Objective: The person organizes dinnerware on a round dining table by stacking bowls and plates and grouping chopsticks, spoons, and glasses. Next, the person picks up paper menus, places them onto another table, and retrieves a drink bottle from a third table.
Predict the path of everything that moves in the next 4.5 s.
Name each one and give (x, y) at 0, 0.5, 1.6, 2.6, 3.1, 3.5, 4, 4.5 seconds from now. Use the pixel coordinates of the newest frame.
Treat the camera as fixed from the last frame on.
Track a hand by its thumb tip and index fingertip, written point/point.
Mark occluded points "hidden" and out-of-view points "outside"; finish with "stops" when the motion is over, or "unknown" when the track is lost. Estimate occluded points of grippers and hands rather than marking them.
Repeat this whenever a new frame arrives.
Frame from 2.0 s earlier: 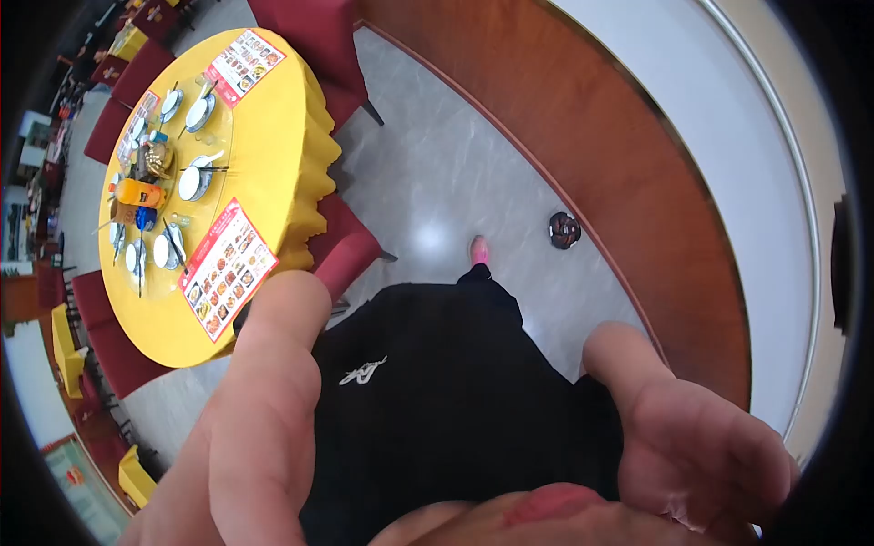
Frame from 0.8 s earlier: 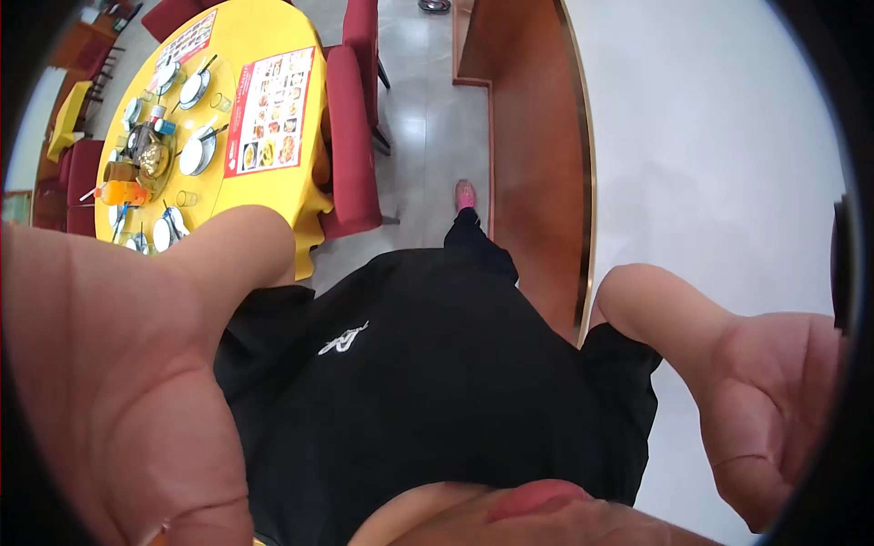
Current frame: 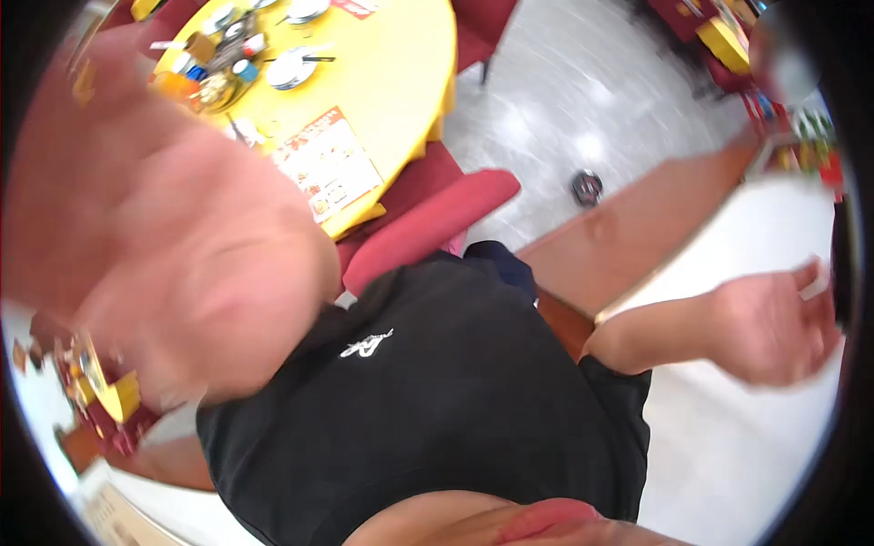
left hand: (147, 266)/(127, 93) (493, 149)/(482, 153) outside outside outside outside outside outside
right hand: (805, 346)/(828, 300) (601, 184)/(600, 189) outside outside outside outside outside outside

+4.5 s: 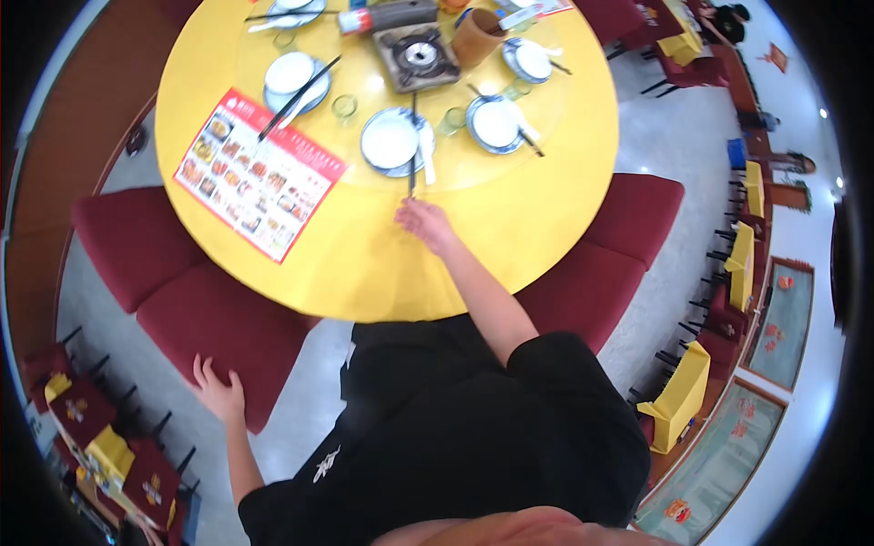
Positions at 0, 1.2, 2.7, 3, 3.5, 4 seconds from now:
pair of black chopsticks: (412, 145) (481, 233) stops
white ceramic spoon: (427, 152) (427, 152) (518, 233) stops
small white bowl: (389, 141) (389, 141) (389, 141) (391, 141) (371, 229) (387, 258)
left hand: (228, 374)/(209, 360) (372, 269)/(364, 252) (368, 206)/(356, 197) (370, 149)/(358, 142) (353, 243)/(346, 236) (370, 273)/(362, 265)
right hand: (411, 201)/(404, 204) (482, 286)/(476, 289) (523, 248)/(530, 250) (517, 259)/(529, 251) (424, 248)/(427, 235) (415, 215)/(423, 205)

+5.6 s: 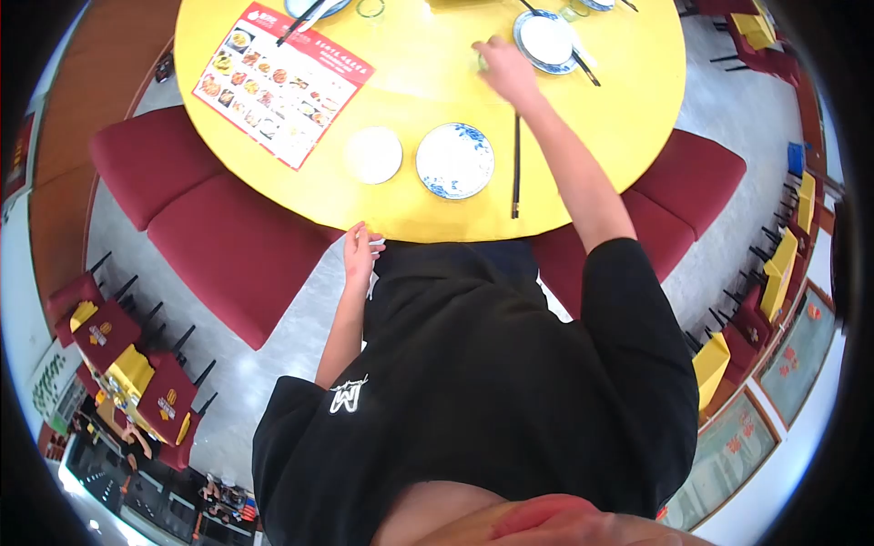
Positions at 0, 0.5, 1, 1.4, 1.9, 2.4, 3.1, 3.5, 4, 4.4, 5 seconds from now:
small green glass: (483, 63) (606, 123) stops
small white bowl: (548, 38) (548, 38) (541, 35) (481, 106) (366, 157) stops
pair of black chopsticks: (568, 45) (568, 45) (568, 45) (568, 45) (568, 45) (560, 42) (549, 121) (525, 158) (531, 165) stops
white ceramic spoon: (576, 44) (576, 44) (576, 44) (576, 44) (576, 44) (576, 44) (576, 44) (576, 44) (562, 38) (570, 151) (565, 163)
left hand: (363, 228)/(365, 223) (369, 245)/(373, 244) (387, 269)/(390, 268) (407, 213)/(399, 206) (350, 180)/(353, 173) (368, 228)/(364, 224) (402, 226)/(399, 215) (444, 217)/(448, 208) (438, 238)/(442, 234) (454, 230)/(459, 229) (453, 234)/(458, 237)
right hand: (490, 71)/(480, 54) (603, 125)/(616, 111) (527, 54)/(547, 8) (476, 135)/(466, 79) (371, 187)/(343, 147) (595, 85)/(600, 78) (567, 181)/(571, 183) (532, 216)/(540, 221) (576, 56)/(584, 57) (580, 166)/(576, 169) (573, 171)/(581, 186)

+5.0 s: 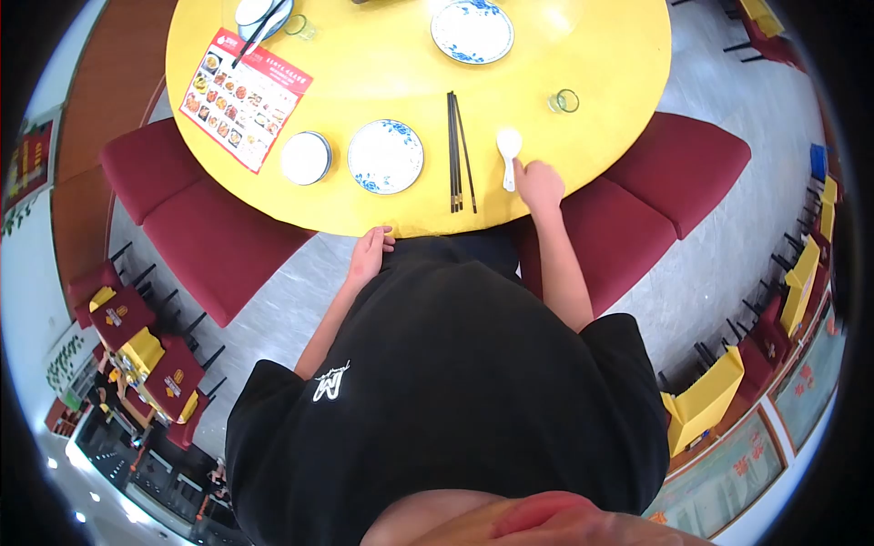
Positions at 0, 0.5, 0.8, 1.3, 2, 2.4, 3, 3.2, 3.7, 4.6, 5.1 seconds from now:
blue-patterned plate: (472, 30) (474, 40) (457, 98) (387, 158) stops
round glass turntable: (407, 8) (407, 8) (407, 8) (407, 8) outside outside outside stops
small green glass: outside outside outside outside outside outside (501, 112) (558, 136) (564, 126) stops
small white bowl: outside outside outside outside outside outside outside outside outside (290, 162) (302, 157)
pair of black chopsticks: outside outside outside outside outside outside outside outside outside outside (429, 19)
left hand: (379, 228)/(390, 231) (370, 218)/(381, 217) (365, 201)/(375, 195) (366, 187)/(349, 168) (355, 172)/(352, 157) (382, 110)/(373, 88) (456, 121)/(453, 97) (517, 157)/(519, 135) (456, 7)/(435, 1) (288, 178)/(283, 172) (282, 182)/(273, 173)
right hand: (513, 158)/(528, 175) (492, 62)/(509, 61) (485, 112)/(495, 103) (416, 160)/(423, 148) (430, 95)/(450, 68) (443, 27)/outside (491, 116)/(508, 99) (548, 134)/(568, 124) (510, 120)/(530, 107) (320, 159)/(317, 150) (481, 54)/(492, 43)

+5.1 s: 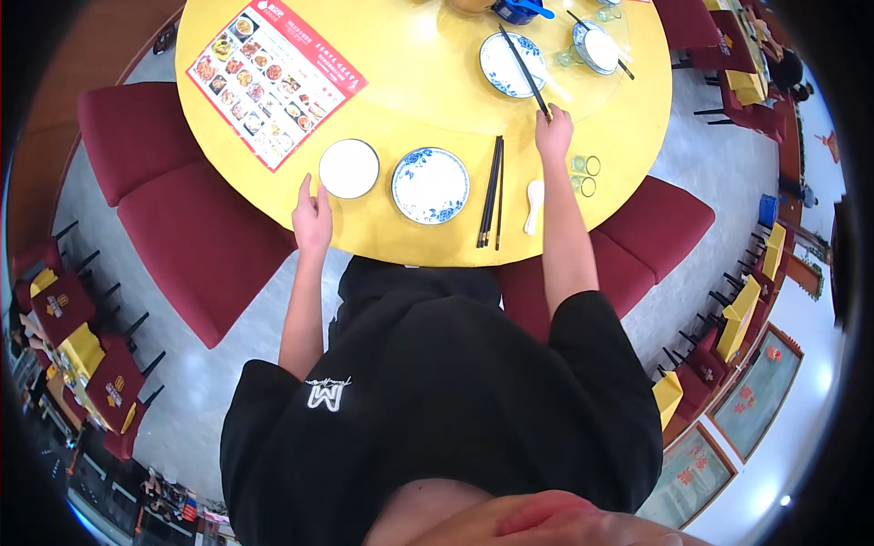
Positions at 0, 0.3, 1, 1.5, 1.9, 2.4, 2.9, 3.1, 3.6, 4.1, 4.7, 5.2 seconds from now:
pair of black chopsticks: (526, 72) (517, 75) (508, 188) (524, 190) stops
white ceramic spoon: (545, 75) (545, 75) (545, 75) (524, 72) (538, 184) (528, 199) (539, 201) stops
blue-patterned plate: (512, 64) (512, 64) (512, 64) (512, 64) (512, 64) (512, 64) (512, 64) (512, 64) (506, 64) (469, 159) (432, 185) (431, 186)
left hand: (323, 190)/(309, 177) (334, 221)/(329, 210) (485, 250)/(481, 241) (457, 255)/(453, 248) (506, 235)/(501, 225) (537, 220)/(523, 202) (541, 215)/(532, 202) (529, 218)/(520, 202) (473, 68)/(456, 50) (449, 172)/(439, 153) (414, 211)/(407, 193) (423, 219)/(413, 195)
right hand: (541, 112)/(552, 104) (530, 117)/(537, 123) (514, 222)/(521, 224) (540, 100)/(548, 90) (545, 205)/(545, 201) (538, 221)/(538, 219) (539, 221)/(538, 222) (553, 224)/(551, 226) (533, 86)/(540, 84) (497, 175)/(499, 160) (490, 155)/(507, 138) (480, 133)/(504, 110)

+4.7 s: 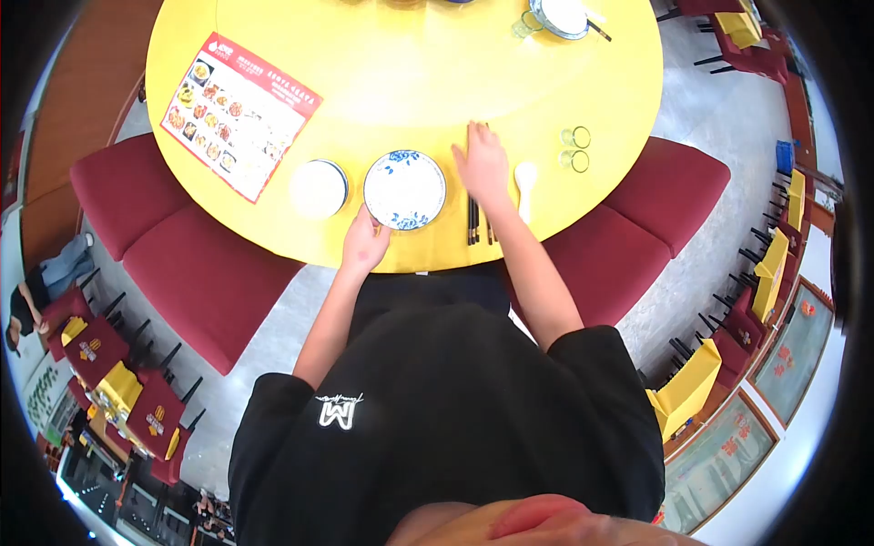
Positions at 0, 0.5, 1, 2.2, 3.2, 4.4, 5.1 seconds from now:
small green glass: (526, 25) (526, 25) (469, 51) (591, 169) stops
small white bowl: (564, 12) (564, 12) (564, 12) (440, 59) (313, 191) stops
pair of black chopsticks: (593, 25) (593, 25) (593, 25) (593, 25) (415, 75) (494, 175) (502, 169)
white ceramic spoon: (595, 16) (595, 16) (595, 16) (595, 16) (595, 16) (407, 87) (528, 182)
left hand: (387, 220)/(379, 203) (394, 228)/(381, 205) (395, 244)/(387, 222) (423, 71)/(404, 66) (298, 209)/(294, 202) (429, 112)/(406, 129) (523, 213)/(522, 220)
right hand: (456, 147)/(473, 125) (442, 126)/(466, 95) (472, 54)/(467, 46) (596, 175)/(598, 148) (412, 109)/(434, 109) (489, 227)/(501, 233) (527, 209)/(519, 206)

